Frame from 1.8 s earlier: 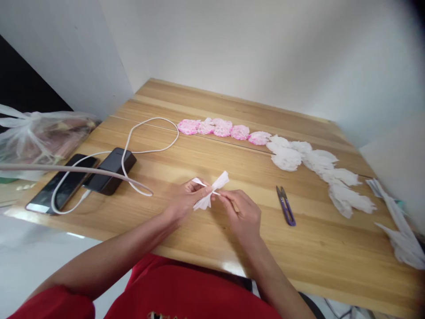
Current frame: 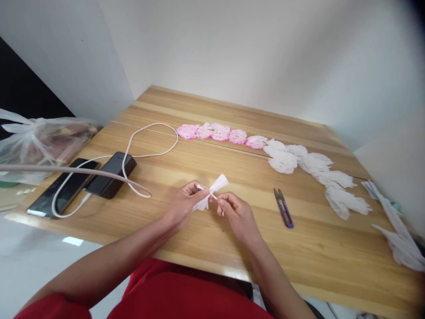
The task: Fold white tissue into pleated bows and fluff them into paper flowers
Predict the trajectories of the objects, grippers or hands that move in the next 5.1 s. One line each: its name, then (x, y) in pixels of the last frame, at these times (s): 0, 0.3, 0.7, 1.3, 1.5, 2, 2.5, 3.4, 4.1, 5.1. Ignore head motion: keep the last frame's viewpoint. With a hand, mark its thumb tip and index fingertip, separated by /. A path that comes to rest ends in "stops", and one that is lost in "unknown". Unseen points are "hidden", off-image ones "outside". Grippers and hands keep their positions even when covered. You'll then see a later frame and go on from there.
right hand: (219, 200)/(217, 204) (228, 204)/(221, 200) (224, 201)/(219, 189) (220, 200)/(217, 200) (222, 199)/(218, 199) (228, 200)/(223, 183) (220, 199)/(219, 194) (216, 198)/(216, 204) (214, 198)/(217, 206) (218, 199)/(216, 204)

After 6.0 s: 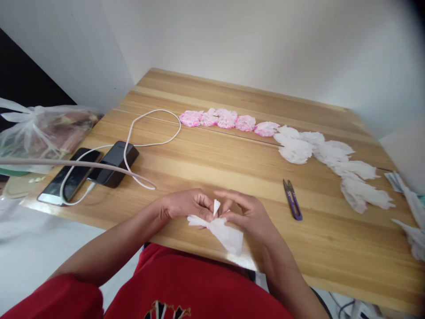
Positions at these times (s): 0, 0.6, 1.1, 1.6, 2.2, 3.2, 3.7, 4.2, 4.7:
white pleated tissue bow: (216, 227) (222, 207) (223, 204) (221, 211) (218, 208) (220, 196) (212, 196) (209, 207) (213, 203)
left hand: (218, 218)/(212, 225) (221, 204)/(218, 199) (221, 202)/(223, 198) (219, 190)/(213, 206) (223, 186)/(224, 181) (225, 194)/(218, 204) (222, 187)/(217, 202) (221, 190)/(218, 203) (220, 190)/(219, 194)
right hand: (218, 213)/(213, 195) (219, 207)/(221, 201) (221, 199)/(225, 201) (224, 195)/(224, 200) (222, 196)/(220, 199) (230, 190)/(226, 187) (226, 192)/(225, 194) (226, 194)/(222, 195) (226, 189)/(229, 186)

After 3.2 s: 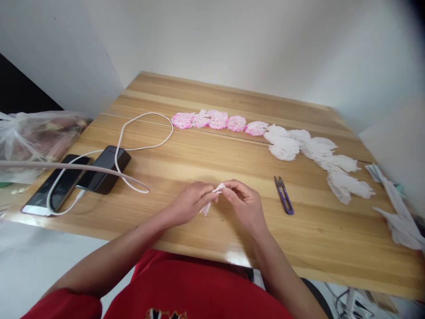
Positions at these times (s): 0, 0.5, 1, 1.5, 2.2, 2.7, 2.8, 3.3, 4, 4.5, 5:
white pleated tissue bow: (214, 196) (206, 196) (204, 207) (207, 203) (206, 191) (204, 205) (204, 204) (209, 189) (209, 189) (214, 186) (206, 192)
left hand: (219, 193)/(212, 204) (216, 187)/(211, 202) (214, 190)/(212, 203) (213, 190)/(213, 194) (209, 191)/(210, 192) (213, 191)/(210, 194) (212, 191)/(210, 194) (211, 189)/(213, 190) (218, 194)/(213, 192) (212, 185)/(208, 190) (208, 180)/(203, 185)
right hand: (223, 190)/(219, 187) (219, 192)/(218, 194) (219, 193)/(216, 195) (220, 188)/(223, 186) (218, 191)/(214, 187) (220, 194)/(210, 190) (220, 194)/(210, 189) (218, 194)/(213, 195) stops

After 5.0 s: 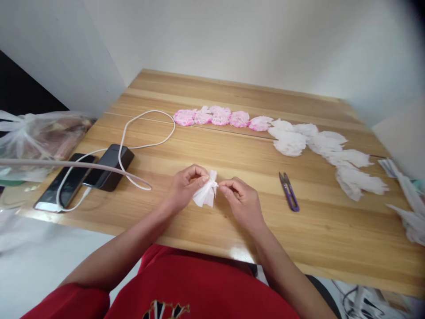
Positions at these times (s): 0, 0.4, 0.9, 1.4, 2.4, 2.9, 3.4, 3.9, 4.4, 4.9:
white pleated tissue bow: (209, 189) (213, 187) (214, 186) (213, 190) (216, 188) (217, 188) (218, 188) (218, 185) (217, 182) (219, 189)
left hand: (210, 176)/(205, 181) (213, 183)/(213, 181) (214, 184)/(215, 187) (216, 186)/(215, 189) (215, 184)/(215, 187) (212, 183)/(210, 189) (205, 172)/(200, 176) (208, 177)/(210, 177) (215, 184)/(214, 185) (217, 186)/(217, 189)
right hand: (222, 186)/(217, 189) (222, 187)/(218, 186) (220, 188)/(217, 187) (221, 189)/(217, 189) (222, 188)/(217, 187) (223, 190)/(218, 189) (230, 183)/(227, 183) (227, 184)/(224, 182) (221, 186)/(221, 184) (222, 188)/(222, 189)

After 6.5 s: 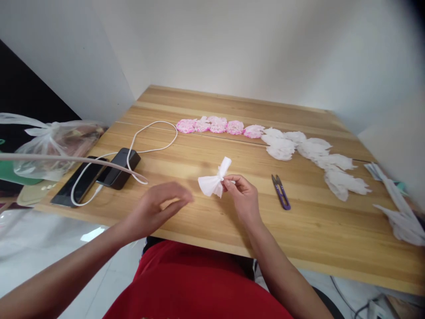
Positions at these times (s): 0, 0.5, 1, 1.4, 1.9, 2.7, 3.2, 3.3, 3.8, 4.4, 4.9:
white pleated tissue bow: (216, 180) (219, 178) (218, 178) (214, 179) (213, 179) (218, 176) (226, 172) (226, 173) (230, 177) (227, 170) (222, 168)
left hand: (183, 202)/(191, 204) (215, 178)/(214, 178) (215, 179)/(213, 182) (212, 180)/(210, 184) (212, 181)/(210, 186) (214, 176)/(211, 179) (223, 170)/(218, 173) (224, 170)/(219, 173) (228, 167)/(221, 173) (230, 172)/(229, 170) (222, 168)/(223, 170)
right hand: (225, 180)/(224, 179) (223, 181)/(222, 180) (222, 181)/(219, 180) (223, 181)/(220, 177) (218, 182)/(217, 183) (223, 178)/(220, 176) (233, 171)/(230, 173) (233, 171)/(231, 173) (230, 172)/(225, 167) (228, 168)/(227, 171) (226, 171)/(227, 172)

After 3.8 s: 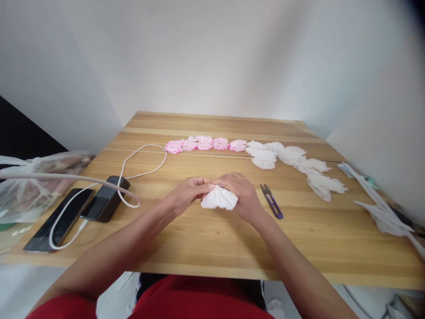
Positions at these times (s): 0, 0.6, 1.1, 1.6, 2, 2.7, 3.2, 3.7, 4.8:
white pleated tissue bow: (218, 195) (215, 187) (211, 186) (211, 189) (203, 178) (209, 181) (213, 186) (212, 182) (218, 181)
left hand: (215, 185)/(210, 192) (218, 189)/(218, 187) (211, 187)/(212, 188) (210, 188)/(212, 185) (204, 176)/(206, 175) (208, 175)/(209, 182) (210, 181)/(209, 186) (208, 179)/(208, 177) (215, 186)/(215, 184)
right hand: (218, 190)/(213, 185) (216, 185)/(216, 187) (215, 189)/(216, 189) (211, 191)/(213, 190) (222, 182)/(219, 182) (231, 184)/(222, 177) (236, 178)/(230, 175) (233, 180)/(230, 176) (221, 188)/(217, 187)

